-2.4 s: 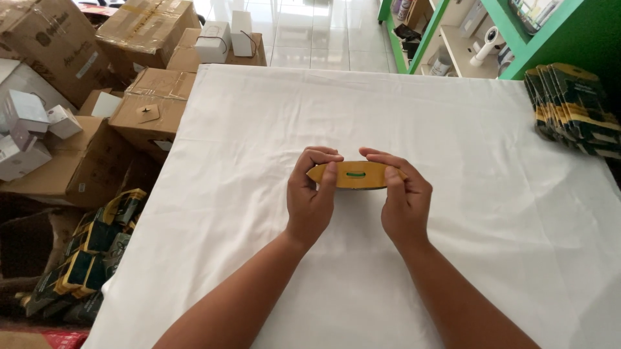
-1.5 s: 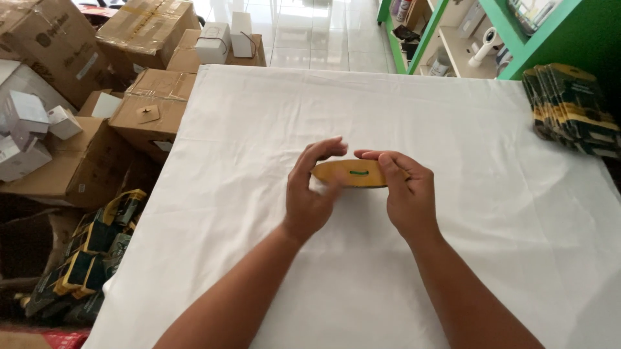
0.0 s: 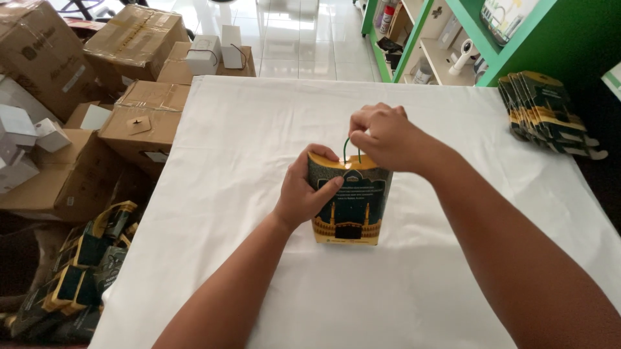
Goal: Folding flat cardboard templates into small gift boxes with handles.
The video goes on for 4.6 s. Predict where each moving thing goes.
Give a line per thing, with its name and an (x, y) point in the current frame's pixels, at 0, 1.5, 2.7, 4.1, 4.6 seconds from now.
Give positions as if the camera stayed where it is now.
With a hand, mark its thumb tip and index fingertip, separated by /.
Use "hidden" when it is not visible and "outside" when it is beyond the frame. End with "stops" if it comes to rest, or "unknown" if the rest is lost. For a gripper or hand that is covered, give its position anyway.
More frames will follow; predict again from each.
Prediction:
green and yellow gift box with cord handle: (349, 200) (349, 170) (355, 160) hidden hidden
left hand: (340, 176)/(334, 157) (345, 157)/(340, 154) (338, 162)/(339, 161) (167, 167)/(158, 147) (349, 205)/(345, 191)
right hand: (348, 131)/(359, 146) (371, 166)/(365, 156) (398, 168)/(392, 165) (382, 171)/(361, 183) (451, 124)/(445, 131)

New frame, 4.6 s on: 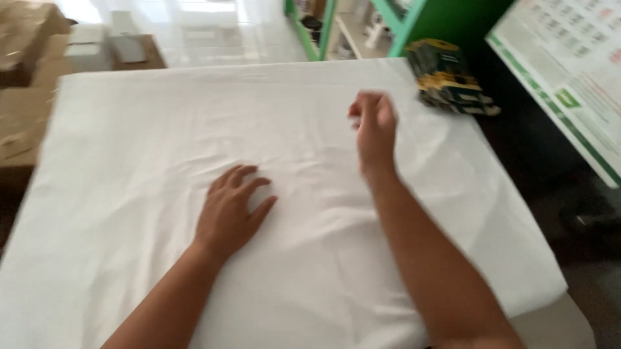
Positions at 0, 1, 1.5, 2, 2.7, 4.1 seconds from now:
green and yellow cardboard gift box template: (450, 76) (476, 47) (300, 45) (232, 146) (215, 135) (227, 153)
left hand: (272, 199)/(267, 184) (279, 188)/(277, 179) (234, 156)/(236, 140) (205, 150)/(200, 132) (196, 152)/(213, 142) (267, 199)/(200, 132)
right hand: (362, 95)/(358, 104) (497, 63)/(493, 68) (336, 81)/(340, 66) (272, 148)/(264, 151) (264, 145)/(258, 150) (250, 213)/(267, 127)

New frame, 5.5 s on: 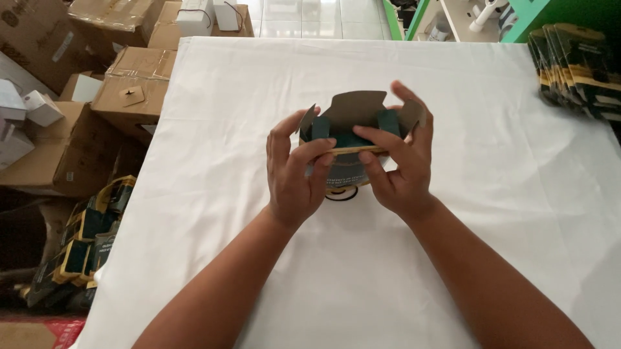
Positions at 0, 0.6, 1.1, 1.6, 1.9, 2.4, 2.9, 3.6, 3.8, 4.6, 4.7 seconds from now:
green and yellow cardboard gift box template: (353, 143) (355, 145) (342, 149) (353, 149) (353, 152) (349, 149) (351, 147) (347, 152) (357, 141) (350, 145) (349, 143)
left hand: (327, 156)/(332, 146) (318, 147)/(329, 143) (320, 152)/(337, 128) (353, 186)/(344, 148) (351, 188)/(342, 156) (336, 190)/(335, 168) (345, 190)/(336, 170) (305, 143)/(304, 107) (327, 157)/(325, 136) (356, 186)/(352, 157) (350, 190)/(352, 158)
right hand: (364, 150)/(358, 130) (364, 150)/(379, 127) (359, 166)/(399, 116) (356, 178)/(384, 127) (357, 174)/(363, 147) (358, 182)/(353, 151) (359, 181)/(367, 160) (369, 181)/(390, 148) (401, 131)/(395, 124) (361, 175)/(385, 158) (358, 176)/(374, 152)

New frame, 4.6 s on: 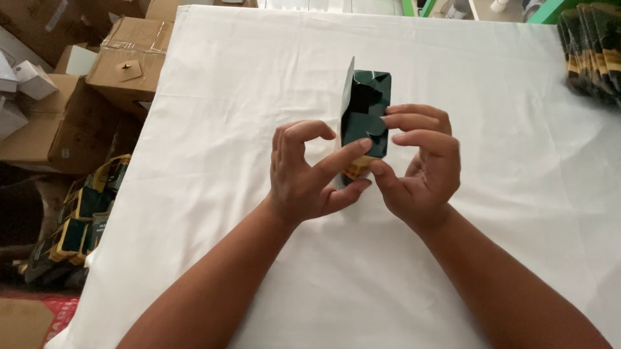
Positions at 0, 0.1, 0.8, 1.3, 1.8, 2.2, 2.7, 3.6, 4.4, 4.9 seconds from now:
green and yellow cardboard gift box template: (364, 128) (362, 126) (359, 119) (360, 117) (368, 123) (379, 127) (376, 131) (363, 129) (355, 125) (359, 129)
left hand: (368, 174)/(365, 142) (360, 178)/(364, 143) (359, 176)/(355, 139) (371, 175)/(350, 138) (356, 162)/(341, 136) (347, 164)/(350, 151) (340, 157)/(351, 145) (336, 147)/(333, 134) (310, 142)/(320, 134) (362, 133)/(363, 128)
right hand: (376, 162)/(403, 144) (371, 163)/(391, 137) (369, 160)/(371, 148) (370, 158)/(370, 143) (395, 161)/(379, 127) (373, 139)/(380, 133) (381, 133)/(383, 139) (361, 136)/(368, 139) (437, 117)/(424, 106) (394, 131)/(403, 119)

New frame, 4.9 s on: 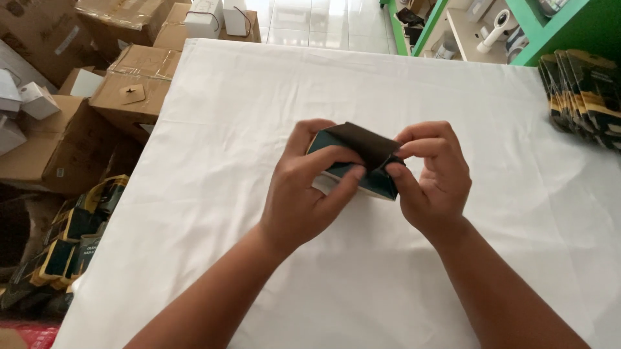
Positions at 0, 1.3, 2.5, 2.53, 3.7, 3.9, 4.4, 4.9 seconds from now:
green and yellow cardboard gift box template: (355, 161) (358, 143) (360, 140) (360, 141) (364, 162) (369, 166) (366, 166) (351, 142)
left hand: (358, 165)/(359, 160) (361, 151)/(353, 161) (371, 188)/(348, 128) (371, 189)/(350, 133) (356, 199)/(349, 175) (359, 200)/(350, 179) (362, 198)/(352, 178) (363, 177)/(340, 149)
right hand: (388, 163)/(397, 152) (379, 160)/(382, 139) (403, 149)/(375, 139) (397, 154)/(381, 128) (375, 158)/(389, 143) (385, 148)/(404, 130) (384, 146)/(378, 143) (344, 177)/(378, 120)

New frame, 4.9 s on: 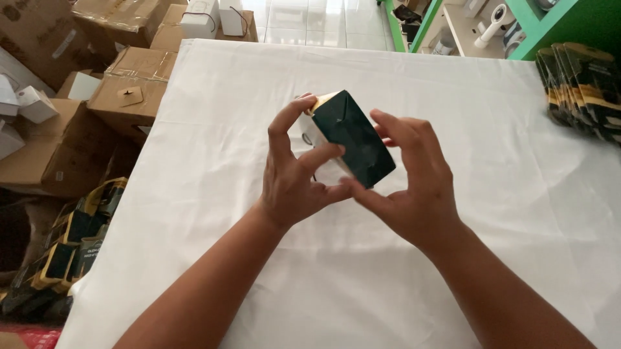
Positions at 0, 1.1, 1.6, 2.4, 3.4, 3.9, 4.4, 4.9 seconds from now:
green and yellow cardboard gift box template: (349, 140) (377, 136) (363, 87) (363, 147) (366, 161) (362, 161) (361, 159) (357, 157)
left hand: (363, 175)/(339, 147) (347, 160)/(338, 138) (321, 121)/(297, 94) (382, 200)/(332, 98) (372, 198)/(335, 114) (348, 160)/(347, 133) (340, 156)/(337, 143) (341, 152)/(324, 140)
right hand: (343, 175)/(377, 117) (397, 153)/(417, 134) (421, 157)/(443, 123) (380, 165)/(387, 106) (418, 147)/(402, 135) (410, 136)/(400, 137) (381, 164)/(380, 141) (391, 150)/(409, 135)

